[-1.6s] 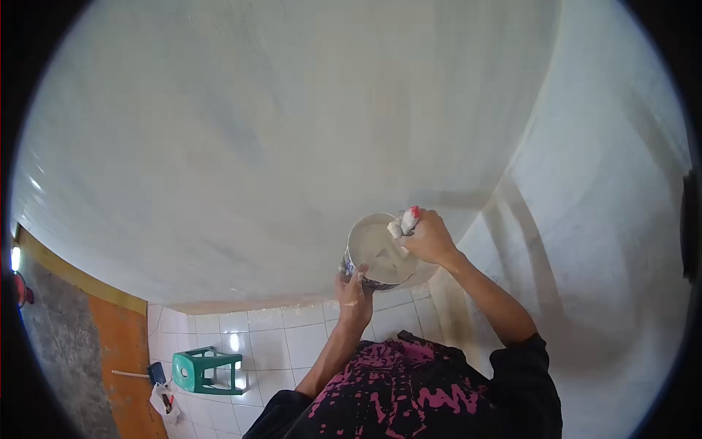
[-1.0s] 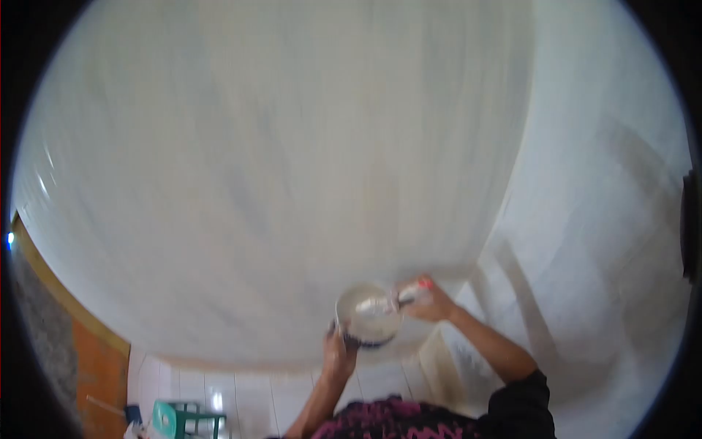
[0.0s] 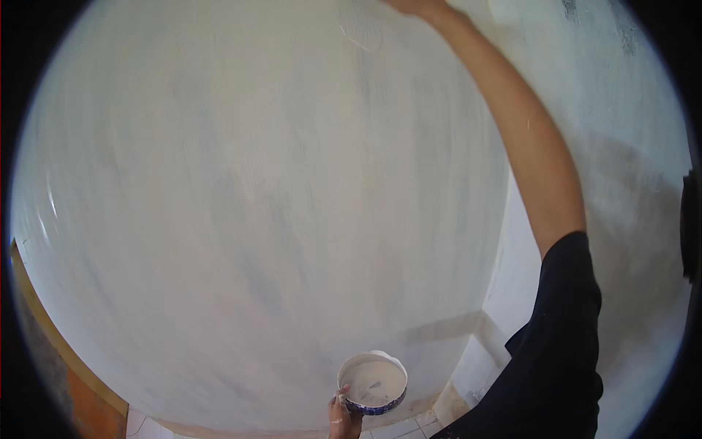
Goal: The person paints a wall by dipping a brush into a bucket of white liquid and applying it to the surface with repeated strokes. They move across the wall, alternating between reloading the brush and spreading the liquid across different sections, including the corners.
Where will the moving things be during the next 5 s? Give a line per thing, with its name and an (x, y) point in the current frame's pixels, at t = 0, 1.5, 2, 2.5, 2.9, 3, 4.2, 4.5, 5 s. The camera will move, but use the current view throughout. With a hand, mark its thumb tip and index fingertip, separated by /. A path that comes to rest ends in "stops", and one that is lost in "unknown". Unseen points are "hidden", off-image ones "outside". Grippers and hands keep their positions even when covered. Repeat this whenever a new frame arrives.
small blue and white paint bucket: (372, 383) hidden (439, 352) (402, 365) (389, 368) (399, 365) (246, 341) (251, 344) (254, 353)
paintbrush with red-tipped handle: hidden hidden outside (488, 166) (465, 267) (483, 313) (292, 298) (304, 252) (300, 274)

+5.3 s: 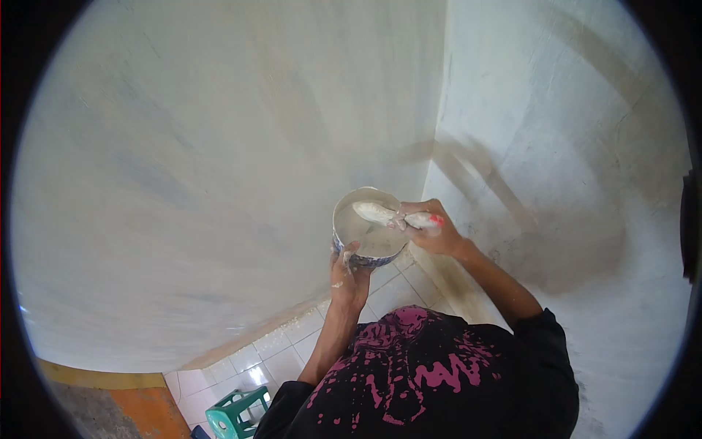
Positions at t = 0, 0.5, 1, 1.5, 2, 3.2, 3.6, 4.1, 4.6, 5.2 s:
small blue and white paint bucket: (370, 228) (370, 230) (374, 237) (378, 243) (378, 237) (379, 235) (380, 235) (378, 234) (377, 235) (351, 238)
paintbrush with red-tipped handle: (395, 217) (398, 225) (417, 235) (422, 208) outside outside outside hidden (461, 98) hidden
left hand: (356, 246)/(356, 230) (358, 249)/(356, 231) (355, 259)/(356, 239) stops
right hand: (397, 229)/(393, 224) (402, 227)/(404, 231) (412, 249)/(421, 246) (417, 227)/(432, 222) outside unknown

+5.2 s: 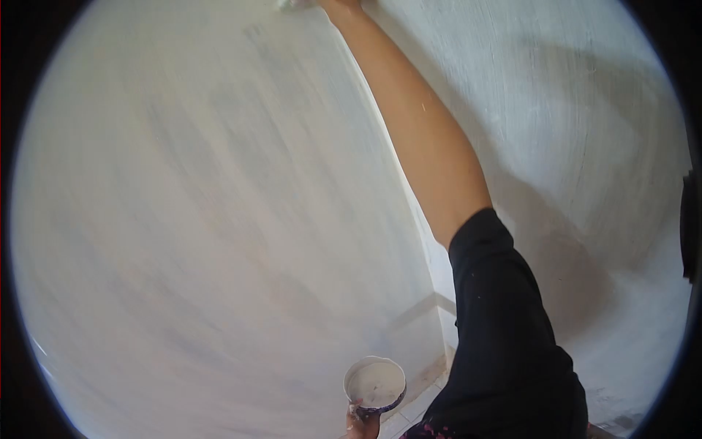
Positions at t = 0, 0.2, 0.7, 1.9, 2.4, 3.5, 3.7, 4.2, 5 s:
small blue and white paint bucket: (375, 385) (367, 390) (349, 430) (351, 333) (329, 390) (307, 345) (300, 344) (293, 325) (250, 273)
paintbrush with red-tipped handle: (292, 3) (307, 11) (344, 186) (473, 337) (416, 351) (329, 316) (315, 317) (287, 294) (253, 205)
left hand: (366, 407)/(365, 404) (353, 415)/(357, 411) outside (295, 370)/(317, 357) (308, 408)/(317, 396) (294, 358)/(301, 353) (292, 356)/(295, 352) (288, 337)/(290, 337) (247, 282)/(247, 290)
right hand: outside outside (342, 154)/(365, 160) (482, 334)/(482, 334) (426, 344)/(414, 345) (329, 305)/(328, 313) (314, 310)/(315, 315) (281, 292)/(283, 298) (249, 203)/(253, 208)

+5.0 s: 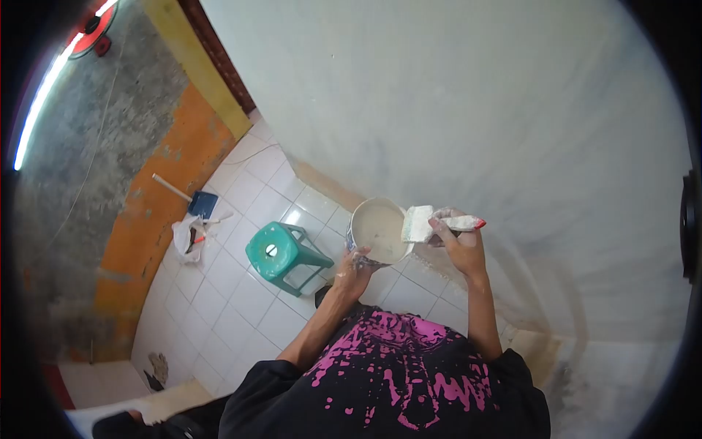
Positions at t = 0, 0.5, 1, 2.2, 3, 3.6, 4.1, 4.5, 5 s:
small blue and white paint bucket: (380, 232) (326, 217) (293, 216) (257, 185) (235, 199) (252, 208) (256, 214) (264, 220) (267, 222)
paintbrush with red-tipped handle: (434, 224) (351, 218) (317, 219) (333, 91) (362, 137) (371, 58) (371, 226) (339, 238) (311, 190)
left hand: (367, 251)/(366, 232) (308, 229)/(320, 209) (273, 225)/(291, 211) (236, 189)/(259, 182) (213, 186)/(238, 185) (229, 197)/(251, 196) (231, 204)/(246, 206) (238, 209)/(252, 212) (243, 211)/(255, 211)
right hand: (433, 220)/(432, 221) (349, 205)/(354, 216) (309, 209)/(319, 217) (325, 109)/(322, 105) (361, 148)/(354, 141) (366, 72)/(361, 61) (373, 223)/(376, 223) (339, 239)/(341, 239) (304, 209)/(326, 184)

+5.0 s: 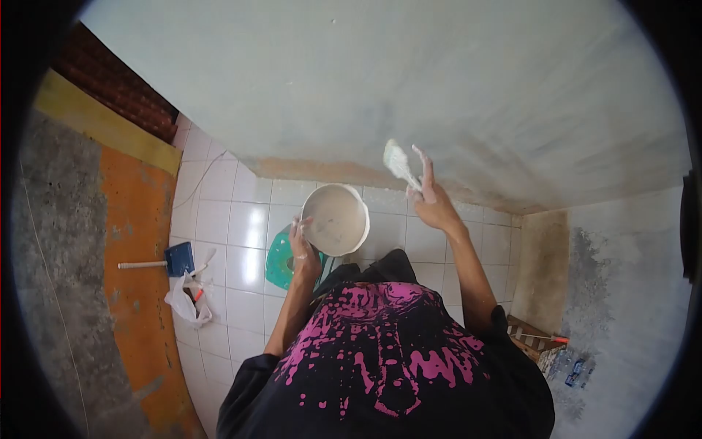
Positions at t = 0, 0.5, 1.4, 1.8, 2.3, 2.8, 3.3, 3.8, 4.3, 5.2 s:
small blue and white paint bucket: (335, 219) (366, 225) (371, 225) (334, 192) (329, 171) (336, 167) (333, 170) (335, 170) (338, 172) (312, 189)
paintbrush with red-tipped handle: (405, 171) (404, 217) (412, 204) (368, 174) (350, 171) (360, 168) (352, 180) (355, 185) (352, 172) (392, 135)
left hand: (302, 222)/(309, 215) (338, 227)/(336, 216) (356, 235)/(337, 219) (304, 191)/(311, 187) (306, 169)/(313, 166) (314, 163)/(321, 162) (312, 166)/(315, 163) (315, 165)/(319, 162) (317, 166)/(322, 167) (297, 188)/(297, 180)
right hand: (410, 191)/(416, 161) (413, 217)/(412, 212) (407, 206)/(408, 202) (360, 181)/(358, 171) (346, 176)/(345, 172) (370, 164)/(369, 163) (379, 182)/(373, 186) (357, 197)/(361, 199) (357, 176)/(358, 195) (391, 138)/(386, 150)

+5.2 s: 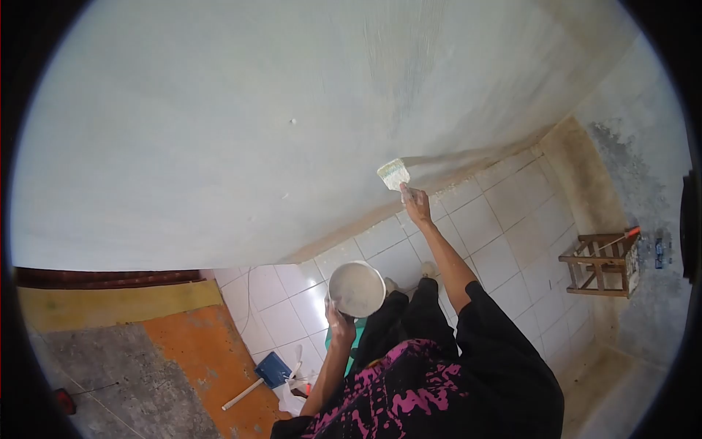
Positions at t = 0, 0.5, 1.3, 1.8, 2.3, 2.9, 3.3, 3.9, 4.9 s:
small blue and white paint bucket: (356, 290) (378, 291) (387, 292) (397, 292) (392, 295) (392, 290) (387, 293) (384, 294) (386, 287)
paintbrush with red-tipped handle: (399, 181) (399, 173) (399, 164) (400, 185) (393, 164) (399, 141) (389, 175) (372, 170) (384, 134)
left hand: (342, 301)/(336, 289) (364, 306)/(360, 296) (374, 309)/(373, 298) (387, 309)/(379, 299) (382, 311)/(375, 302) (380, 306)/(374, 295) (376, 310)/(369, 299) (367, 312)/(368, 301) (371, 304)/(364, 294)
right hand: (402, 187)/(403, 199) (404, 178)/(401, 193) (407, 173)/(400, 185) (400, 189)/(405, 196) (399, 171)/(395, 178) (404, 151)/(400, 170) (393, 182)/(389, 190) (378, 181)/(375, 193) (392, 150)/(395, 174)

